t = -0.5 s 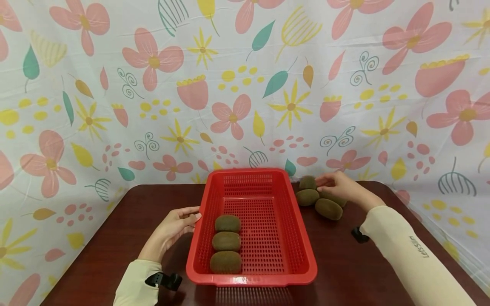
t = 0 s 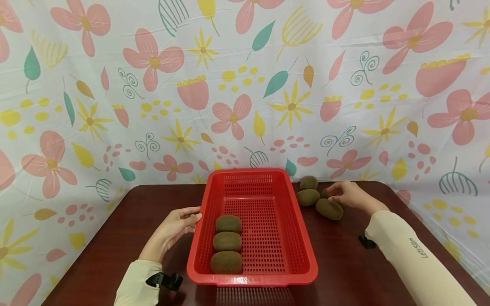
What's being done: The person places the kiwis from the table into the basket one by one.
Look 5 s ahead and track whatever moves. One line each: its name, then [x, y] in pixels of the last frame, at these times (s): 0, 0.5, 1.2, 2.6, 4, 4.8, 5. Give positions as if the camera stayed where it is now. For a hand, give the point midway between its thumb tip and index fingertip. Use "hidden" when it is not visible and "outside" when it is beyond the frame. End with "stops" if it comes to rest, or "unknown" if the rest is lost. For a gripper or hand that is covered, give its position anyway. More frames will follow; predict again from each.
brown kiwi: [329, 209] [329, 209] [327, 212] [316, 188] [262, 174] [233, 191] [230, 197]
right hand: [335, 196] [334, 202] [332, 208] [324, 184] [266, 171] [238, 190] [235, 195]

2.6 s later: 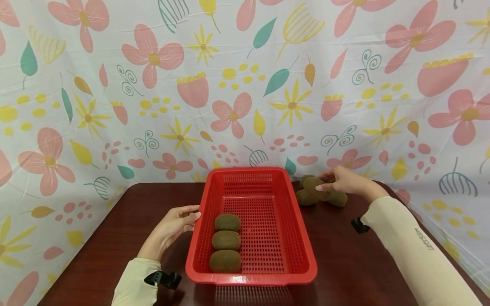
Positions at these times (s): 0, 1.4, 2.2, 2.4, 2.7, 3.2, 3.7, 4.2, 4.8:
brown kiwi: [316, 188] [261, 173] [233, 190] [229, 196] [227, 202] [229, 206] stops
right hand: [324, 183] [266, 171] [237, 189] [234, 194] [232, 200] [233, 205] [232, 208] [234, 206] [243, 188]

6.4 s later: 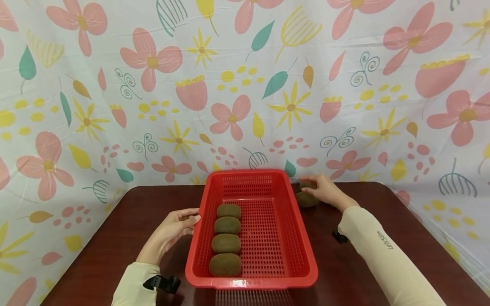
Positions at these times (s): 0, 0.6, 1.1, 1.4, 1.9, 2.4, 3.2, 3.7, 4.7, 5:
brown kiwi: [307, 199] [306, 198] [306, 199] [306, 199] [306, 199] [306, 194] [307, 178] [301, 168] [256, 161] [248, 166]
right hand: [309, 185] [310, 197] [313, 197] [312, 198] [312, 198] [314, 193] [314, 179] [308, 168] [263, 160] [253, 167]

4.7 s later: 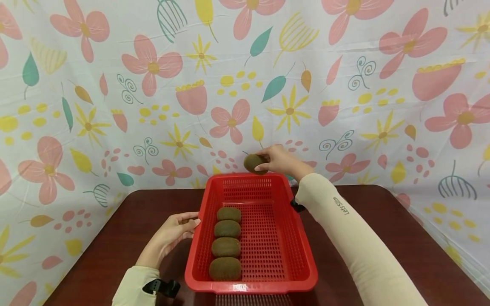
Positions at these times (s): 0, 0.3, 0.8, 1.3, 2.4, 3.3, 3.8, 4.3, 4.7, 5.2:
brown kiwi: [256, 164] [247, 169] [235, 182] [229, 193] [230, 199] stops
right hand: [262, 163] [253, 170] [240, 182] [234, 192] [234, 199] [234, 193] [243, 177] [280, 167] [312, 171] [340, 186]

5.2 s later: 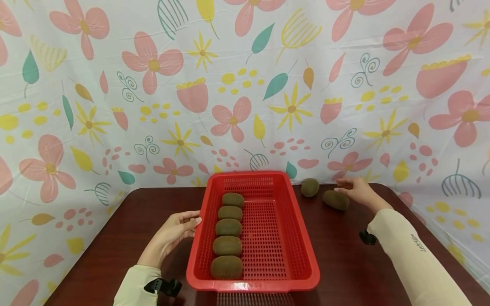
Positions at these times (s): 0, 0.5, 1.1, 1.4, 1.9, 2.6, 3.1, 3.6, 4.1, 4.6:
brown kiwi: [335, 200] [335, 199] [335, 202] [336, 199] [326, 190] [298, 170] [273, 167] [257, 174] [254, 188] [258, 199]
right hand: [343, 185] [340, 193] [340, 198] [340, 195] [333, 184] [305, 166] [280, 163] [262, 175] [262, 186] [263, 196]

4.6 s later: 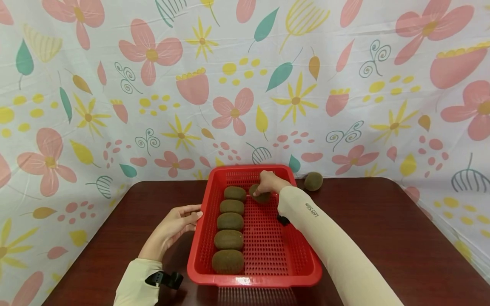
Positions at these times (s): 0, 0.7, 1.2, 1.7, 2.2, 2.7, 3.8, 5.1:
right hand: [265, 191] [267, 193] [270, 190] [272, 177] [298, 161] [321, 166] [323, 183] [328, 172]

